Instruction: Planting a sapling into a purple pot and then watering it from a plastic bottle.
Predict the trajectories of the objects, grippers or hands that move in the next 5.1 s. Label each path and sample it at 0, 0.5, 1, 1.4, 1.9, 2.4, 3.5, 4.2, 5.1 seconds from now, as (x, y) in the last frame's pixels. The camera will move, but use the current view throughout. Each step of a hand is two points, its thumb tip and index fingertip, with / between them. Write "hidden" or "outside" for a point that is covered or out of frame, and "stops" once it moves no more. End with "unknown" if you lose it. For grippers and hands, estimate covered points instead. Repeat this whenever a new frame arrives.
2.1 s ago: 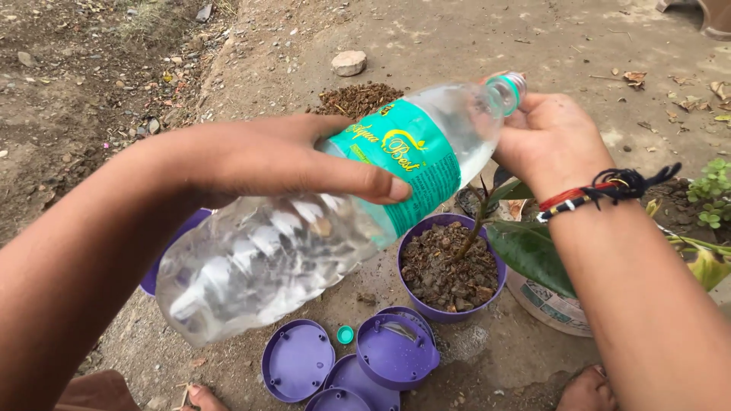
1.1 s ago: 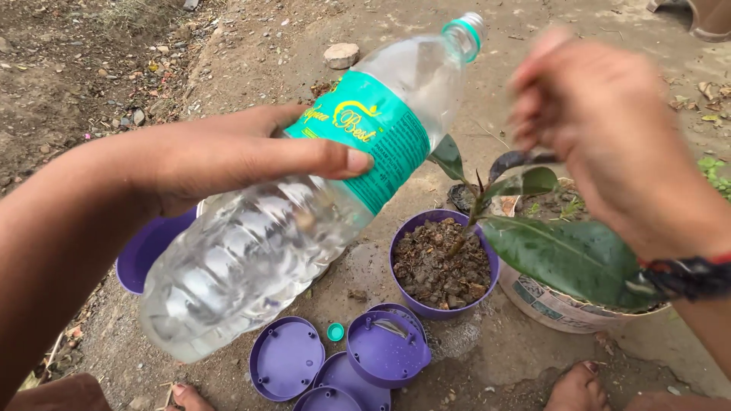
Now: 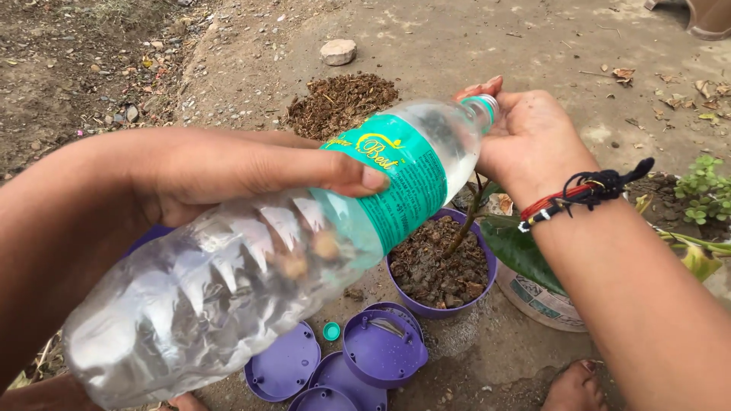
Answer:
clear plastic water bottle with teal label: (303, 245) (280, 197) (276, 161) (310, 170) (315, 219) (308, 279) (317, 281) (311, 284) (196, 211)
left hand: (368, 182)/(352, 226) (313, 139)/(330, 176) (296, 100)/(318, 129) (331, 122)/(336, 125) (350, 193)/(347, 171) (360, 226)/(366, 266) (374, 197)/(397, 197) (377, 183)/(391, 191) (182, 94)/(258, 140)
right hand: (488, 95)/(495, 81) (474, 48)/(472, 39) (464, 27)/(474, 44) (465, 10)/(455, 50) (490, 49)/(469, 49) (479, 84)/(486, 82) (482, 101)/(492, 89) (473, 97)/(483, 89) (423, 22)/(413, 22)

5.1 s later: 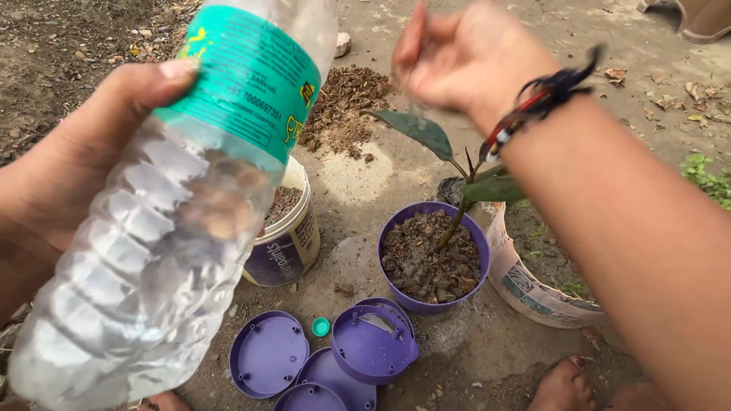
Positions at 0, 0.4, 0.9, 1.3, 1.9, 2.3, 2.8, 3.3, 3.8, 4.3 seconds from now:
clear plastic water bottle with teal label: (192, 194) (205, 186) (216, 196) (217, 198) (216, 198) (220, 203) (215, 201) (215, 199) (221, 205) (226, 210)
left hand: (181, 70)/(257, 125) (196, 82)/(261, 140) (211, 92)/(276, 162) (217, 97)/(277, 162) (214, 98)/(279, 162) (221, 101)/(282, 166) (219, 108)/(271, 197) (224, 101)/(277, 198) (231, 107)/(286, 181) (231, 111)/(288, 177)
right hand: (427, 14)/(416, 13) outside (517, 15)/(509, 33) (513, 94)/(496, 135) (581, 134)/(570, 157) (524, 218)/(503, 195) (464, 213)/(480, 205) (474, 218)/(469, 207) (469, 215)/(469, 210) (468, 207)/(468, 207)

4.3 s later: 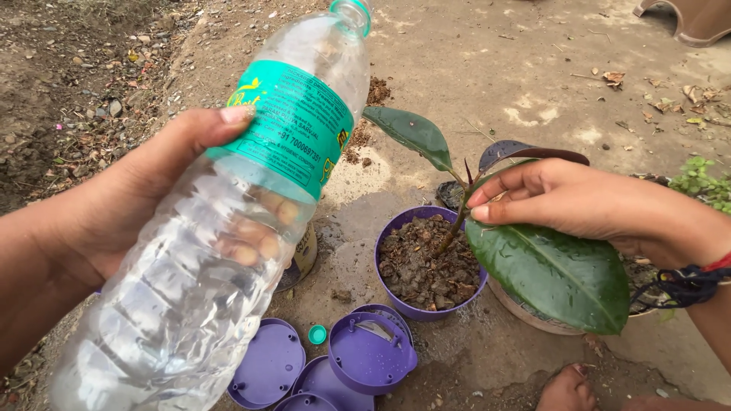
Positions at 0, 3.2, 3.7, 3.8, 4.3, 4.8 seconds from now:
clear plastic water bottle with teal label: (231, 217) hidden hidden hidden outside outside
left hand: (237, 118)/(293, 184) (431, 105)/(429, 101) (449, 91)/(457, 90) (459, 76)/(466, 79) (535, 57)/(537, 104) (563, 45)/(545, 77)

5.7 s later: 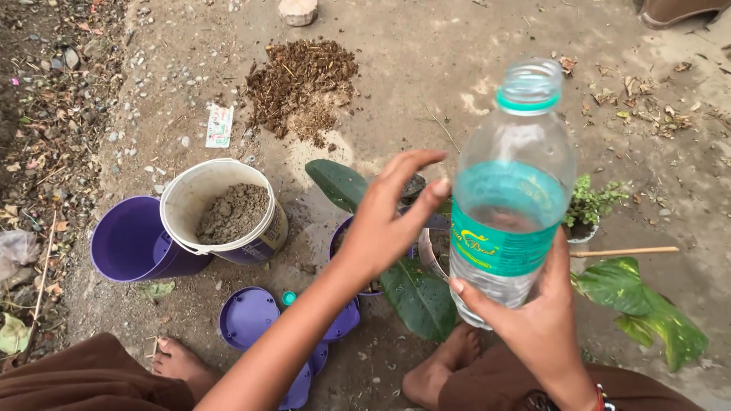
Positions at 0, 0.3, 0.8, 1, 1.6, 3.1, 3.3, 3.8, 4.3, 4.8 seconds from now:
clear plastic water bottle with teal label: (508, 211) (505, 216) (449, 201) (437, 206) (438, 263) (418, 180) (406, 135) (280, 96) (245, 202) (270, 237)
left hand: (445, 193)/(436, 163) (514, 283)/(471, 152) (478, 237)/(425, 146) (467, 233)/(417, 150) (453, 296)/(423, 201) (401, 218)/(392, 146) (419, 191)/(370, 105) (319, 130)/(253, 77) (271, 229)/(223, 171) (291, 254)/(253, 220)
right hand: (458, 282)/(520, 211) (451, 292)/(511, 219) (474, 287)/(552, 223) (460, 282)/(547, 205) (425, 287)/(489, 198) (386, 199)/(460, 126) (368, 167)/(450, 94) (318, 161)/(352, 77) (317, 218)/(330, 204) (340, 207)/(349, 194)

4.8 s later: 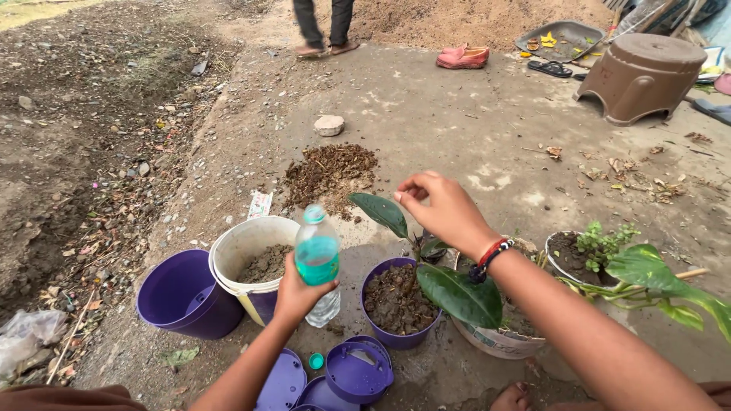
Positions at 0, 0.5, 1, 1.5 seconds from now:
clear plastic water bottle with teal label: (318, 266) (325, 289) (276, 316) (295, 305)
left hand: (337, 283)/(303, 251) (343, 307)/(314, 269) (292, 331)/(262, 299) (314, 318)/(283, 297)
right hand: (398, 198)/(403, 194) (404, 210)/(400, 206) (417, 224)/(413, 216) (421, 227)/(418, 220)

